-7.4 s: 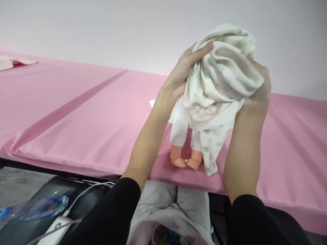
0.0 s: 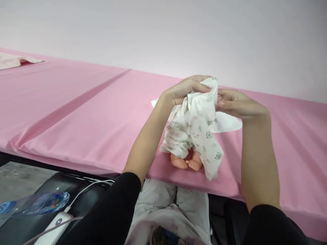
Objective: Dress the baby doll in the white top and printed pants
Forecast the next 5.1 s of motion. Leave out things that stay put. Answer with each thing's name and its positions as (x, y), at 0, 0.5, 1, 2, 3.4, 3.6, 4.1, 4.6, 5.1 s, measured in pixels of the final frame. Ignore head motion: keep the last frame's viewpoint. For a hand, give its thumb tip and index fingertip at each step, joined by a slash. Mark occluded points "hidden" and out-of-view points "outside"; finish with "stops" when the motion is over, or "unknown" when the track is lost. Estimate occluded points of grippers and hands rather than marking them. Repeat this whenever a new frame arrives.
printed white baby pants: (194, 122) (194, 125) (194, 129) (193, 121) (192, 120) (196, 118) (194, 119) (192, 116) (190, 115)
left hand: (213, 93)/(216, 90) (208, 105)/(211, 101) (198, 102)/(200, 96) (209, 103)/(213, 87) (212, 100)/(213, 94) (207, 110)/(214, 97) (207, 107)/(212, 97) (197, 103)/(204, 98) (201, 103)/(209, 95)
right hand: (214, 105)/(206, 103) (204, 113)/(200, 107) (201, 108)/(202, 106) (202, 105)/(201, 102) (206, 111)/(202, 101) (210, 106)/(205, 95) (202, 111)/(200, 105) (199, 102)/(197, 96) (201, 109)/(199, 99)

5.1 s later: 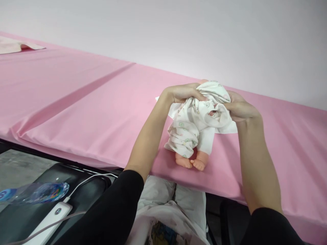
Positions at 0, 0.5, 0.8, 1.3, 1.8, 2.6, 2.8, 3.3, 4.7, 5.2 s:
printed white baby pants: (197, 114) (197, 115) (196, 114) (197, 113) (197, 113) (199, 116) (199, 117) (200, 117) (197, 122) (197, 121)
left hand: (210, 103)/(218, 94) (206, 109)/(217, 91) (209, 103)/(214, 95) (218, 100)/(219, 96) (214, 103)/(218, 87) (216, 107)/(233, 96) (215, 111)/(229, 103) (224, 110)/(228, 102) (220, 120)/(227, 114) (220, 118)/(225, 113)
right hand: (210, 109)/(208, 99) (211, 96)/(211, 100) (210, 107)/(206, 97) (210, 98)/(215, 99) (217, 102)/(216, 85) (217, 107)/(215, 91) (220, 115)/(215, 100) (219, 119)/(210, 106) (209, 150)/(211, 139) (203, 161)/(197, 154)

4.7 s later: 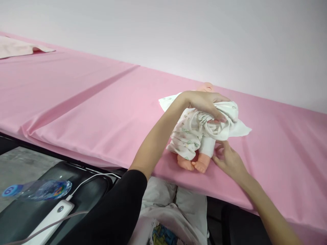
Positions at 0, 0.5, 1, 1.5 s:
printed white baby pants: (200, 125) (201, 124) (203, 128) (208, 128)
left hand: (224, 123)/(231, 118) (224, 121)/(229, 116) (220, 131)/(230, 123) (229, 115)/(240, 115)
right hand: (212, 153)/(214, 141) (205, 164)/(199, 157) unknown

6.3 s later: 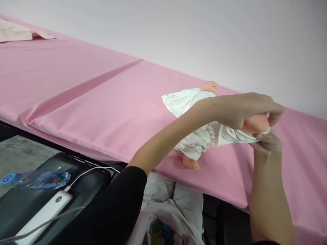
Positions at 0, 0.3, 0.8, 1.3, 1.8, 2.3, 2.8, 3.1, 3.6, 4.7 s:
printed white baby pants: (209, 135) (210, 133) (210, 134) (210, 134) (209, 146) (208, 140) (206, 135) stops
left hand: (243, 121)/(266, 133) (247, 122)/(271, 143) unknown

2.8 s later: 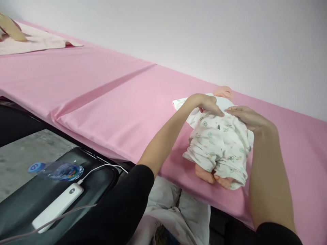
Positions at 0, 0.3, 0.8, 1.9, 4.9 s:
printed white baby pants: (219, 143) (230, 145) (234, 147) (230, 144) (221, 136)
left hand: (225, 119)/(215, 114) (228, 119)/(224, 120) (211, 120)/(206, 118) (224, 110)/(220, 102) (202, 101)/(202, 101)
right hand: (222, 115)/(226, 117) (230, 119)/(230, 116) (233, 126)/(239, 129) (227, 114)/(230, 112) (237, 113)/(238, 120)

